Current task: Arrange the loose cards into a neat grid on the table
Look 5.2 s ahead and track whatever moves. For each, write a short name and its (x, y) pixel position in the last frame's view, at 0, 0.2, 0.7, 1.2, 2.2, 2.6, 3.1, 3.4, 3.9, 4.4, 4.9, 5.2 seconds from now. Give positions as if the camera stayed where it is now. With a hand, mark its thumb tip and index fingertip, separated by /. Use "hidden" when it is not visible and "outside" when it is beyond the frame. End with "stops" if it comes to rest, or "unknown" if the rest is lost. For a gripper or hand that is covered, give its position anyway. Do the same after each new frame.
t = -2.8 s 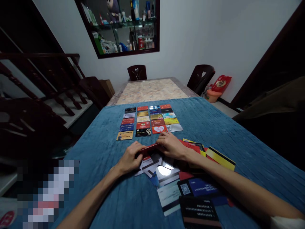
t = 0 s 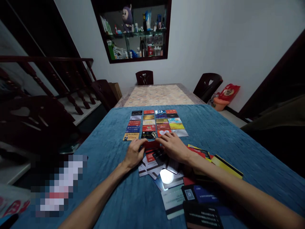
red card with white text: (152, 144) (151, 143) (151, 140) (154, 136) (152, 123) (151, 115) (149, 110) stops
left hand: (144, 146)/(148, 143) (143, 144)/(147, 140) (144, 140)/(147, 137) (147, 137)/(150, 133) (146, 129)/(149, 120) (145, 121)/(148, 115) (144, 115)/(146, 111) stops
right hand: (162, 145)/(155, 141) (160, 144)/(154, 138) (159, 140)/(154, 134) (162, 137)/(158, 132) (158, 129)/(155, 121) (157, 121)/(154, 114) (155, 113)/(153, 111) stops

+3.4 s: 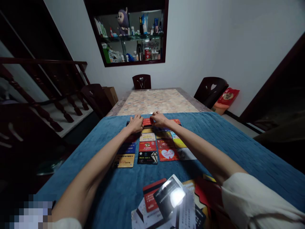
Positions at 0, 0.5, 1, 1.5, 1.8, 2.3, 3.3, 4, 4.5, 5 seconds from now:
left hand: (142, 125)/(143, 122) (142, 125)/(143, 123) (141, 125)/(143, 124) (142, 126)/(144, 124) (142, 125)/(144, 124) (145, 126)/(146, 126) (157, 167)/(161, 163) (167, 211)/(168, 194) (167, 215)/(169, 192) (165, 207)/(167, 199)
right hand: (153, 124)/(152, 122) (152, 124)/(151, 121) (152, 125)/(151, 122) (152, 124)/(151, 123) (153, 124)/(151, 122) (156, 125)/(155, 124) (173, 159)/(174, 161) (181, 200)/(169, 187) (180, 203)/(169, 188) (176, 202)/(170, 193)

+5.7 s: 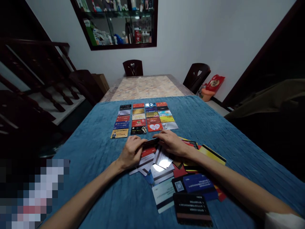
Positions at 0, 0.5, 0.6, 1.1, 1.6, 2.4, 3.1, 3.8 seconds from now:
black card with white text: (151, 144) (150, 142) (150, 142) (149, 140) (150, 140) (150, 139) (148, 135) (130, 109)
left hand: (142, 145)/(148, 142) (141, 146)/(148, 138) (140, 145)/(147, 139) (139, 142)/(143, 137) (140, 143)/(145, 136) (142, 143)/(146, 131) (140, 138)/(143, 128) (123, 114)/(127, 107)
right hand: (159, 141)/(152, 138) (159, 141)/(150, 137) (159, 140)/(150, 137) (156, 143)/(152, 134) (158, 140)/(153, 134) (157, 142)/(152, 132) (154, 139)/(150, 129) (136, 114)/(134, 106)

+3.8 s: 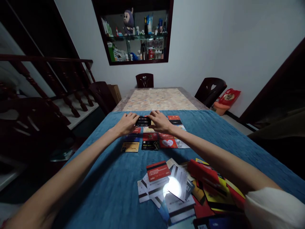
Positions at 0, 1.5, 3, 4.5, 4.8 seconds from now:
black card with white text: (143, 121) (137, 118) stops
dark blue card: (225, 223) (225, 223) (225, 223) (144, 212) (145, 217)
yellow card with black stripe: (252, 194) (252, 194) (252, 194) (252, 194) (166, 181)
left hand: (135, 126)/(140, 118) (132, 120)/(135, 119) (176, 170)/(181, 161) (149, 172)/(154, 170) (146, 161)/(151, 157)
right hand: (149, 127)/(147, 118) (142, 120)/(140, 117) outside/(207, 187) (152, 224)/(148, 188) (160, 180)/(156, 169)

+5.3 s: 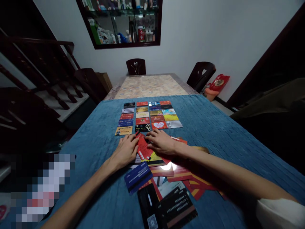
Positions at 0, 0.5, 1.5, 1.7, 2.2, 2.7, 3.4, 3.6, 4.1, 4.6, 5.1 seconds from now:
red card with gold emblem: (144, 146) (144, 152) (144, 152) (144, 152) (145, 154) (144, 153) (143, 152) (144, 151) (145, 145) (142, 141) (141, 140)
left hand: (137, 145)/(141, 141) (132, 143)/(138, 140) (137, 151)/(137, 148) (135, 150)/(136, 148) (136, 147)/(138, 147) (142, 151)/(140, 150) (142, 157)/(140, 153) (141, 157)/(139, 155) (137, 146)/(139, 152) (133, 141)/(137, 144) (133, 141)/(138, 143)
right hand: (146, 147)/(144, 140) (147, 142)/(147, 143) (146, 145)/(140, 145) (150, 148)/(140, 145) (151, 158)/(141, 151) (147, 157)/(146, 146) (147, 156)/(145, 145) (147, 155)/(145, 145) (150, 144)/(147, 145) (151, 141)/(149, 142) (150, 140)/(149, 141)

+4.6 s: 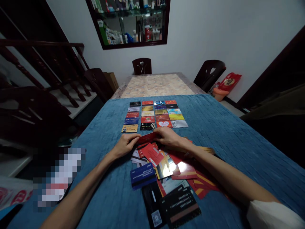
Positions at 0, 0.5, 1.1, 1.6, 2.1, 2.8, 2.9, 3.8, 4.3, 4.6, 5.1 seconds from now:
red card with gold emblem: (147, 138) (147, 137) (151, 130) (152, 135) (151, 135) (151, 136) (151, 135) (148, 134) (149, 130) (149, 130) (149, 123)
left hand: (139, 138)/(142, 141) (138, 138)/(143, 140) (140, 140)/(145, 141) (127, 145)/(131, 144) (58, 178)/(65, 179) (145, 137)/(147, 133) (147, 136)/(149, 132) (140, 133)/(143, 133) (142, 134)/(143, 126) (142, 136)/(145, 125) (142, 129)/(145, 122)
right hand: (156, 139)/(154, 140) (155, 138)/(153, 139) (153, 128)/(150, 128) (151, 132)/(148, 132) (151, 132)/(149, 133) (152, 132)/(148, 133) (151, 132)/(148, 133) (155, 137)/(151, 128) (154, 135)/(151, 126) (155, 135)/(151, 125) (156, 129)/(152, 121)

